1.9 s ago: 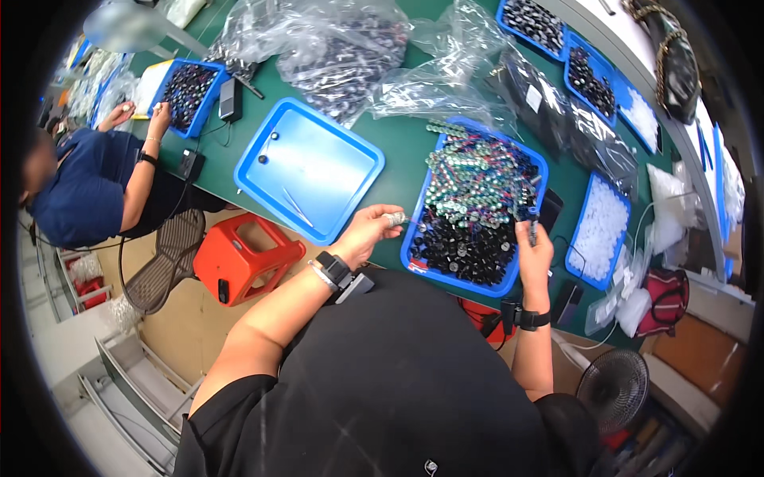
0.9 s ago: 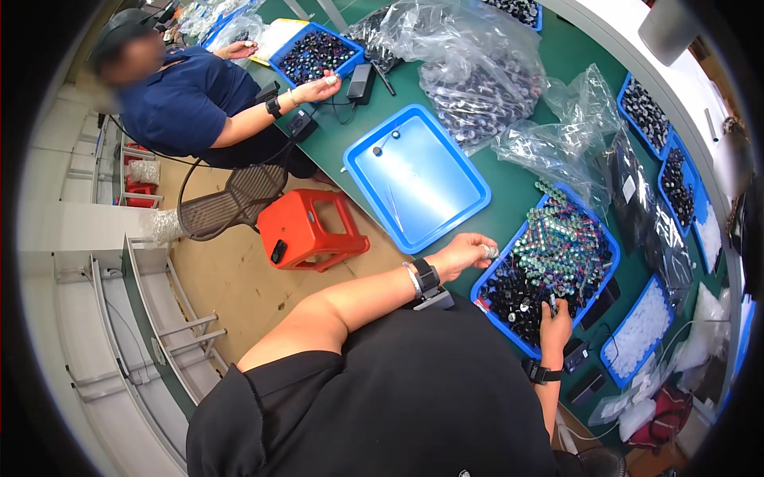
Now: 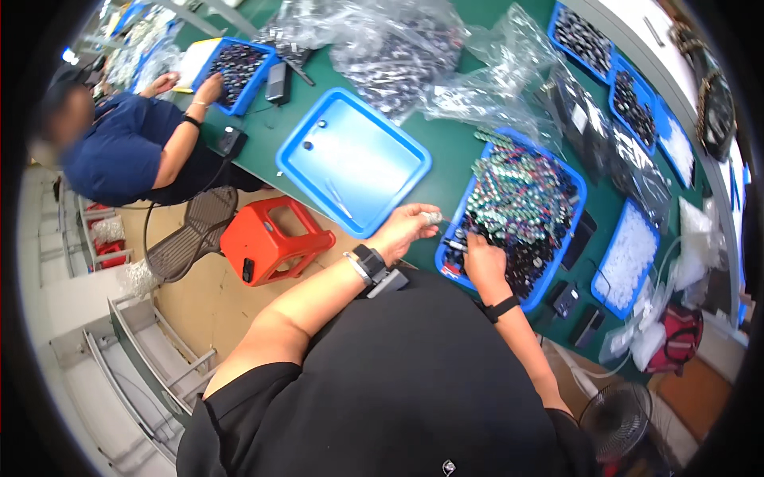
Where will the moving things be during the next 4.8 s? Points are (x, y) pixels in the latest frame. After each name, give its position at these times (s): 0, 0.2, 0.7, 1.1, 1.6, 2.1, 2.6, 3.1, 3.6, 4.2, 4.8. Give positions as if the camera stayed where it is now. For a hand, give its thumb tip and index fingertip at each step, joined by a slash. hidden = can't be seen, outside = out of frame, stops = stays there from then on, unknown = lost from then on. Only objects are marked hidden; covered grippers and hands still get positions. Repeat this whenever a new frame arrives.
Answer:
marker pen with blue cap: (457, 246) (459, 239) (470, 218) (436, 187) (391, 135) (439, 183) (487, 210) (495, 219) (506, 219) (502, 220) (494, 214)
left hand: (435, 216)/(438, 212) (432, 213)/(434, 209) (414, 210)/(418, 207) (402, 210)/(405, 208) (399, 210)/(403, 209) (409, 211)/(415, 209) (429, 210)/(434, 206) (464, 233)/(474, 220) (468, 233)/(478, 215) (466, 234)/(478, 219) (462, 233)/(471, 216)
right hand: (470, 252)/(473, 239) (472, 248)/(473, 239) (470, 230)/(473, 227) (439, 202)/(437, 201) (368, 146)/(369, 127) (423, 200)/(420, 194) (467, 216)/(463, 214) (475, 230)/(472, 226) (484, 227)/(481, 220) (479, 225)/(481, 224) (472, 227)/(477, 230)

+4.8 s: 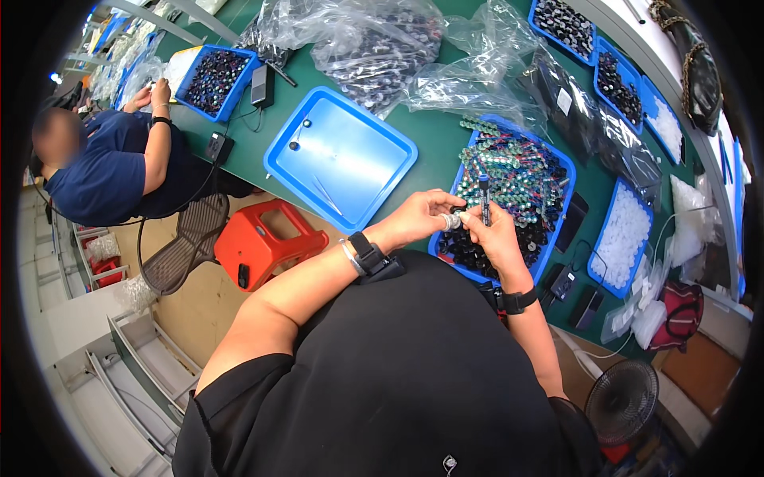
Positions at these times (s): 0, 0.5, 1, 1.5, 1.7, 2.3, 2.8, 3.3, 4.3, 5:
marker pen with blue cap: (485, 200) (474, 214) (468, 202) (478, 213) (475, 217) (502, 229) (505, 239) (506, 226) (498, 212) (490, 232)
small round black cap: (462, 215) hidden hidden hidden hidden (301, 156) stops
left hand: (453, 222)/(461, 205) (451, 218)/(452, 213) (432, 203)/(430, 197) (418, 211)/(421, 209) (409, 201)/(411, 197) (376, 173)/(374, 160) (453, 228)/(454, 224) (462, 224)/(472, 210) (469, 227)/(477, 210) (433, 209)/(435, 206)
right hand: (463, 215)/(468, 218) (461, 219)/(460, 221) (452, 212)/(450, 214) (467, 226)/(463, 226) (461, 231)/(459, 228) (485, 238)/(483, 230) (491, 247)/(490, 238) (489, 233)/(487, 228) (480, 222)/(484, 214) (473, 235)/(475, 234)

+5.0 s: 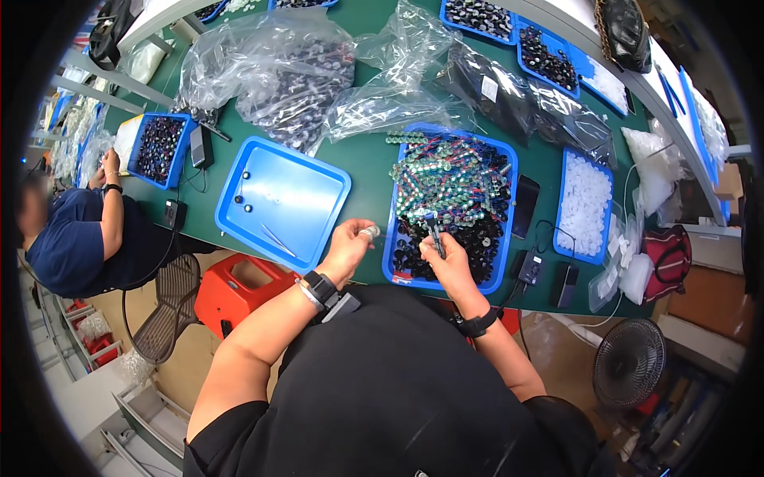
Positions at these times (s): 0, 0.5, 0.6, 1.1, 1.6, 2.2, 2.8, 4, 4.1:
marker pen with blue cap: (437, 240) (385, 240) (384, 240) (369, 233) (363, 234) (396, 223) (388, 225) (429, 238) (429, 238)
small round black cap: hidden hidden hidden (359, 232) (361, 231) (380, 243) (379, 249) (288, 164) (288, 164)
left hand: (376, 231)/(378, 228) (363, 233)/(363, 225) (360, 232)/(361, 221) (362, 241)/(365, 225) (365, 237)/(365, 226) (387, 254)/(391, 235) (389, 260)/(393, 240) (413, 257)/(420, 242) (414, 257)/(422, 243)
right hand: (421, 247)/(423, 246) (394, 251)/(394, 241) (389, 249)/(389, 237) (382, 247)/(378, 234) (374, 247)/(373, 238) (392, 241)/(392, 246) (391, 245)/(390, 252) (444, 243)/(441, 228) (444, 243)/(441, 229)

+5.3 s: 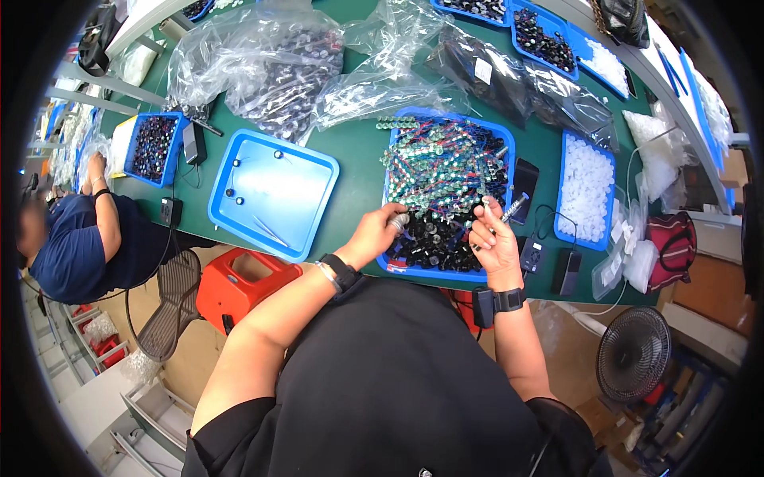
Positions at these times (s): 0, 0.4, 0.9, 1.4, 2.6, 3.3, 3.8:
marker pen with blue cap: (511, 211) (502, 205) (480, 200) (495, 205) (451, 219) (430, 232) (437, 247)
left hand: (405, 220)/(405, 215) (413, 224)/(419, 209) (433, 229)/(436, 228) (421, 240)/(423, 242) (407, 243)/(424, 217) (382, 218)/(385, 212) (331, 210)/(334, 204)
right hand: (488, 210)/(485, 200) (474, 210)/(467, 199) (453, 206)/(451, 197) (469, 195)/(468, 192) (425, 228)/(423, 218) (417, 240)/(415, 236) (427, 251)/(431, 247)

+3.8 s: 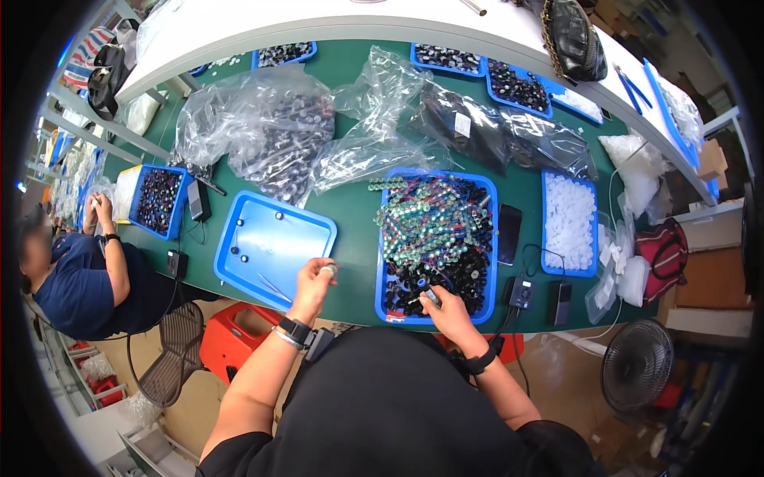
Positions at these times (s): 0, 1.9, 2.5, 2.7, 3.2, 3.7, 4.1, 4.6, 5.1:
marker pen with blue cap: (431, 296) (457, 176) (477, 190) (497, 187) (504, 195) (493, 205) (470, 212) (439, 242) (435, 243)
small round green circuit board: hidden hidden hidden (483, 194) (484, 203) (470, 212) (442, 230) (417, 267) (409, 267)
left hand: (331, 267)/(334, 261) (333, 291)/(335, 286) (332, 290)/(336, 285) (333, 290)/(335, 286) (333, 292)/(337, 286) (339, 288)/(341, 285) (390, 266)/(392, 253) (408, 252)/(416, 246) (356, 238)/(362, 230)
right hand: (422, 300)/(426, 295) (457, 184)/(461, 183) (469, 203)/(471, 201) (483, 201)/(482, 201) (489, 206)/(483, 206) (478, 215)/(470, 216) (453, 230)/(448, 234) (423, 266)/(419, 266) (418, 265)/(411, 266)

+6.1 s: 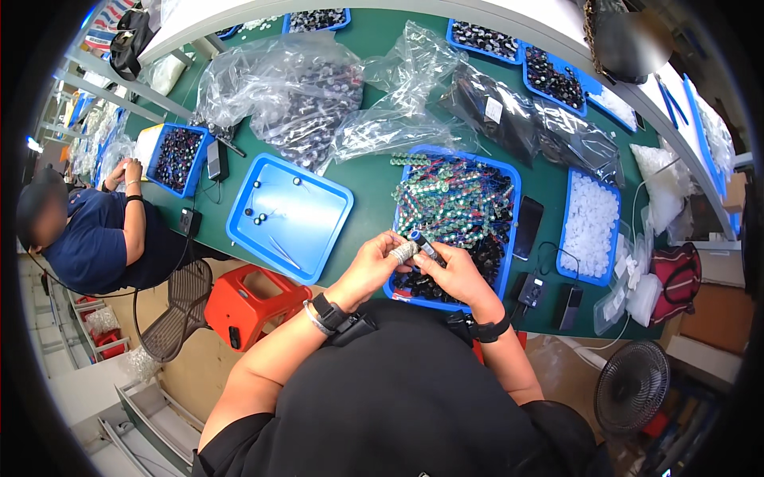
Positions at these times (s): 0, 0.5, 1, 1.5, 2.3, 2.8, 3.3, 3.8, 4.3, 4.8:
marker pen with blue cap: (427, 248) (440, 241) (446, 239) (448, 241) (458, 238) (443, 239) (436, 250) (444, 260) (452, 254) (492, 252)
small round green circuit board: (423, 251) (424, 253) (430, 252) (426, 254) (431, 252) (416, 252) (414, 263) (424, 266) (430, 264) (463, 247)
left hand: (409, 248)/(411, 248) (395, 237)/(400, 233) (418, 252)/(421, 242) (417, 243)/(424, 239) (418, 249)/(422, 242) (381, 225)/(385, 225) (405, 260)/(407, 261) (393, 245)/(393, 237) (415, 273)/(418, 272) (411, 271)/(409, 275)
right hand: (418, 258)/(420, 262) (428, 255)/(427, 264) (429, 257)/(439, 254) (427, 253)/(430, 254) (437, 252)/(436, 256) (424, 254)/(426, 258) (419, 264)/(422, 266) (428, 268)/(430, 273) (429, 266)/(427, 262) (471, 252)/(466, 244)

